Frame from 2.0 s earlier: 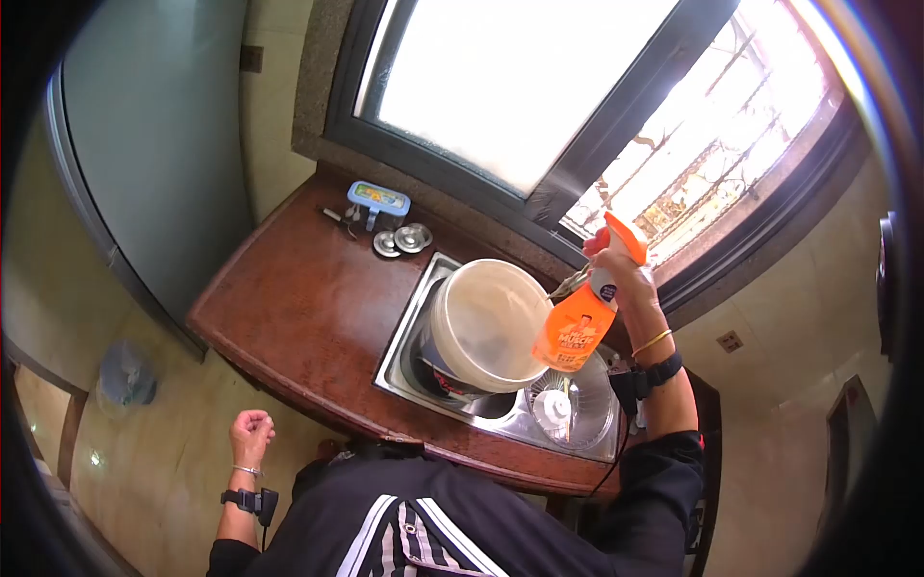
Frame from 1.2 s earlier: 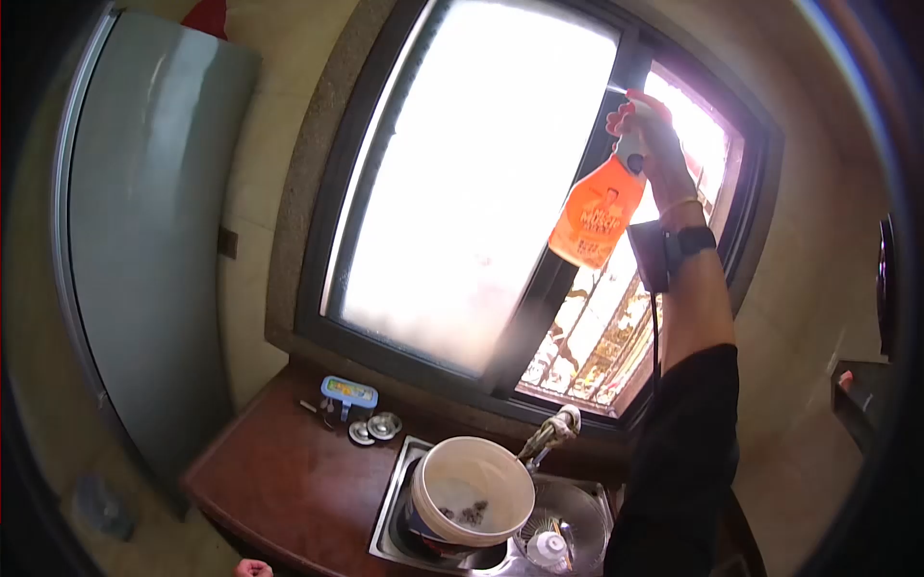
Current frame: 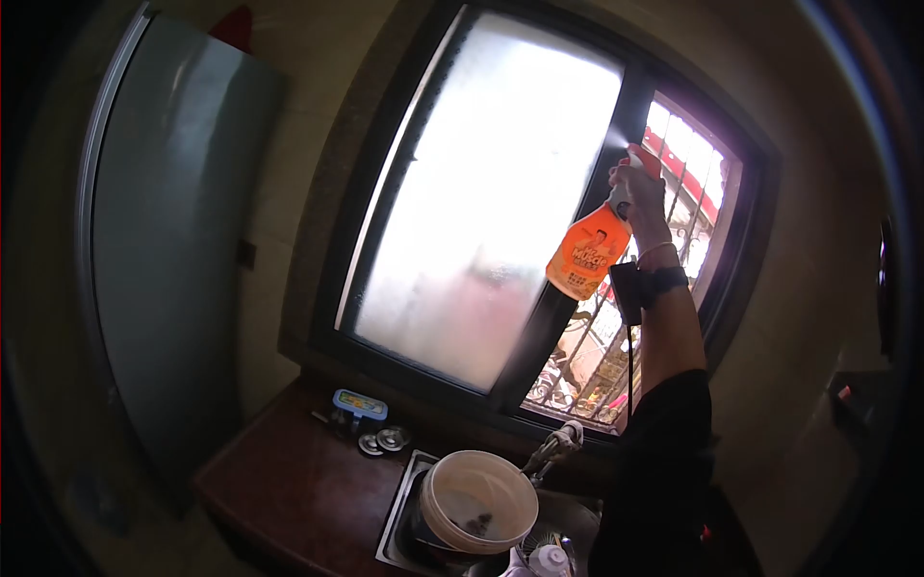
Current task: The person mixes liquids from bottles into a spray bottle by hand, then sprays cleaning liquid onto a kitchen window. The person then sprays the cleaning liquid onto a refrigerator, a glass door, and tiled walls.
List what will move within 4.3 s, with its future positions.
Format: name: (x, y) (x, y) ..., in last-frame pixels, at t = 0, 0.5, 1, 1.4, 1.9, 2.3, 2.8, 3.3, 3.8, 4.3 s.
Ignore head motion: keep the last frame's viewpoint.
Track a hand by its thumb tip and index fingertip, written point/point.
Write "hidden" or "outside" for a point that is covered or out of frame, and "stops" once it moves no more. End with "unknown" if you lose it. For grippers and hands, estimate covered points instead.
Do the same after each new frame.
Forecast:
orange spray bottle: hidden hidden (602, 194) (547, 157) (554, 231) (533, 312) (504, 383) (511, 473) (462, 496) (523, 552)
plain frosted sliding window pane: (476, 202) (476, 202) (476, 202) (476, 202) (476, 202) (476, 202) (476, 202) (476, 202) (476, 202) (446, 276)

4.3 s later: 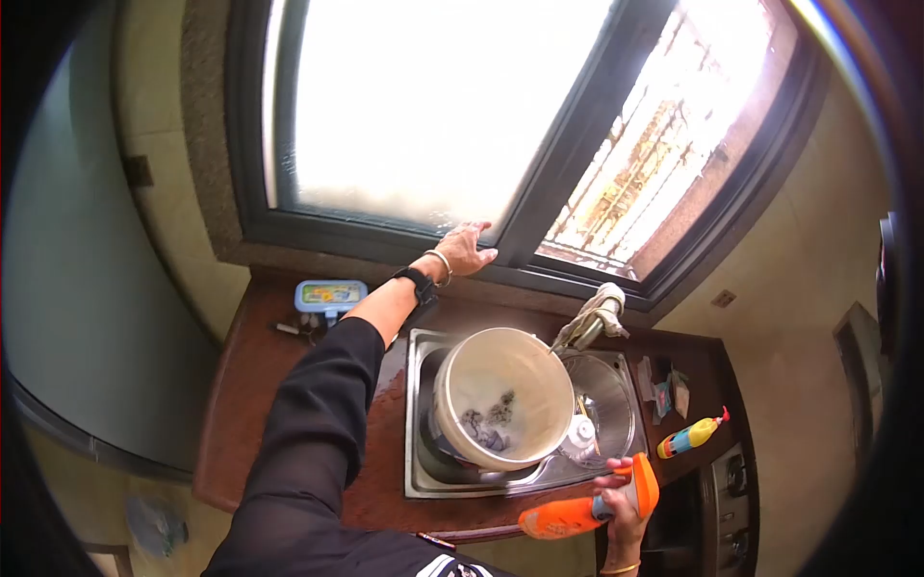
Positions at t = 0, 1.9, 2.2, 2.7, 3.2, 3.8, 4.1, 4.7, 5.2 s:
orange spray bottle: (580, 514) (644, 488) (635, 511) (668, 460) (720, 121) outside hidden hidden outside
plain frosted sliding window pane: (426, 101) (742, 152) (741, 189) (712, 97) stops
left hand: (493, 252)/(485, 224) (521, 195)/(500, 173) (534, 199)/(519, 180) (467, 234)/(456, 224) (270, 407)/(266, 405) (252, 475)/(242, 467) (254, 482)/(243, 471) (256, 485)/(246, 476) (264, 486)/(253, 474)
right hand: (608, 494)/(627, 459) (623, 508)/(644, 487) (635, 504)/(650, 482) (639, 477)/(652, 446) (752, 21)/outside unknown

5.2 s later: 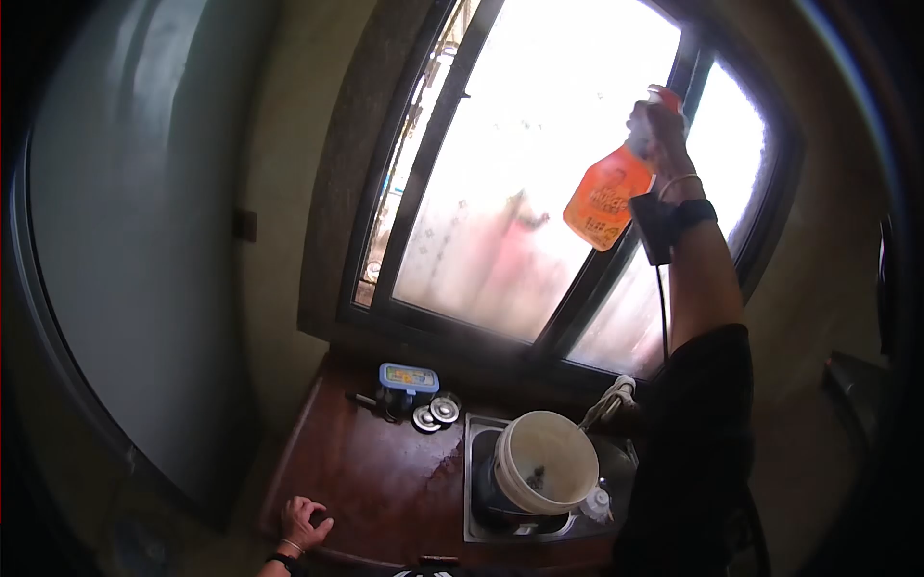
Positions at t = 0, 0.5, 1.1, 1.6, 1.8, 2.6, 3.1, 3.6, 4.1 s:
orange spray bottle: (614, 188) (616, 289) (586, 366) (546, 396) (520, 370) (546, 397) (553, 411) stops
patterned frosted sliding window pane: (527, 166) (527, 166) (527, 166) (527, 166) (527, 166) (517, 217) (522, 244) (533, 257) (542, 239)
right hand: (635, 96)/(641, 90) (632, 220)/(637, 200) (594, 306)/(596, 298) (538, 345)/(536, 330) (527, 310)/(528, 307) (562, 354)/(567, 334) (572, 379)/(579, 357) (573, 380)/(578, 360) (575, 383)/(582, 365)

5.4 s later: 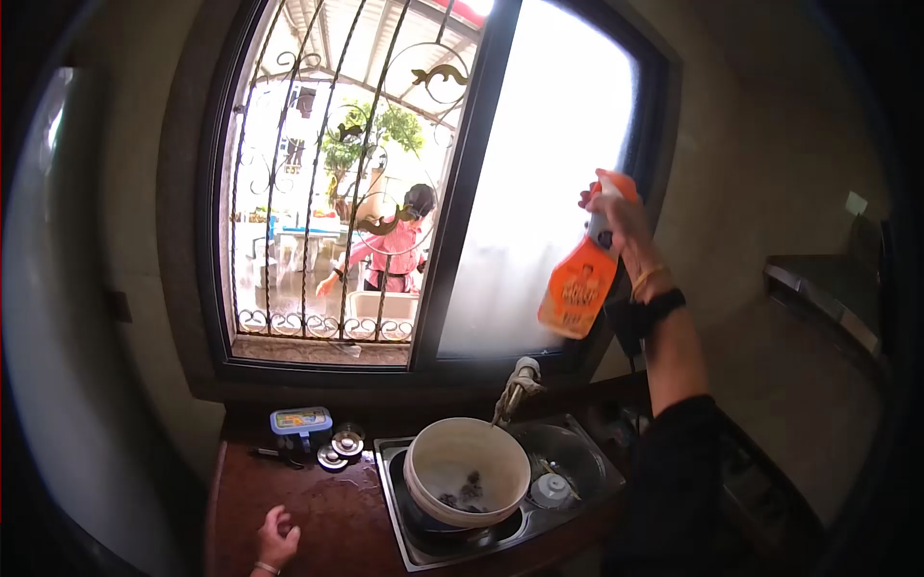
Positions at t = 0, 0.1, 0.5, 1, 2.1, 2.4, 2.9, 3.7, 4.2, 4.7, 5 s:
orange spray bottle: (583, 274) (596, 255) (637, 300) (655, 173) (618, 333) (502, 403) (178, 508) (187, 525) (95, 488) (89, 178) (124, 49)
left hand: (297, 530)/(279, 506) (296, 562)/(272, 539) outside unknown
right hand: (590, 202)/(593, 174) (611, 183)/(614, 159) (645, 239)/(649, 221) (679, 109)/(679, 98) (628, 267)/(626, 242) (509, 306)/(490, 235) (104, 417)/(91, 343) (165, 474)/(154, 442) (54, 418)/(50, 364) (90, 46)/(121, 17) unknown

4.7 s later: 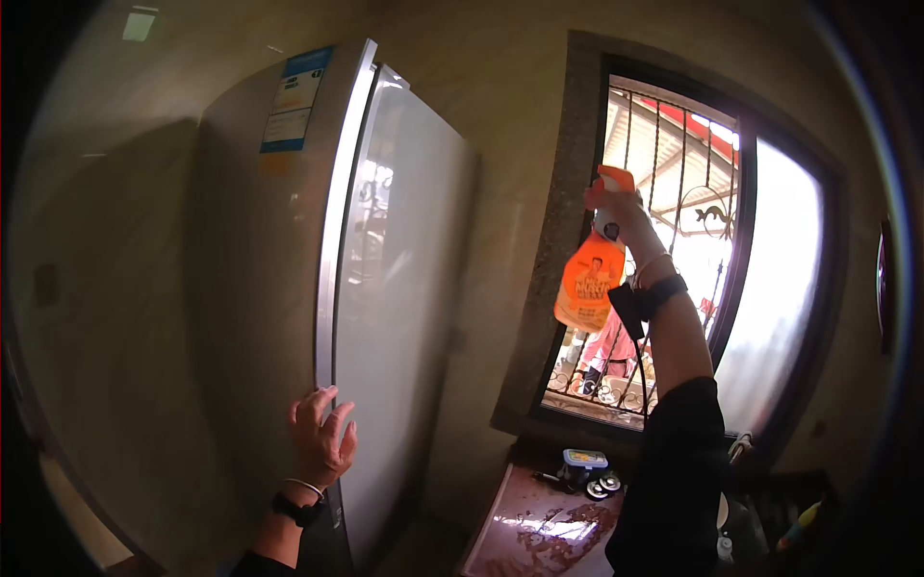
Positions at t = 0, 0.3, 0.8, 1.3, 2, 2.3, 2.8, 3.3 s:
orange spray bottle: (593, 270) (598, 203) (571, 186) (544, 243) (561, 289) (546, 349) (544, 296) (512, 349)
left hand: (348, 424)/(347, 404) (354, 417)/(356, 400) (354, 419)/(355, 403) (349, 417)/(354, 403) (349, 418)/(358, 403) (364, 441)/(363, 416) outside/(294, 564) unknown
right hand: (589, 195)/(593, 181) (607, 139)/(611, 136) (577, 124)/(581, 120) (549, 187)/(561, 180) (572, 235)/(574, 229) (553, 281)/(554, 277) (559, 235)/(554, 212) (505, 283)/(505, 258)

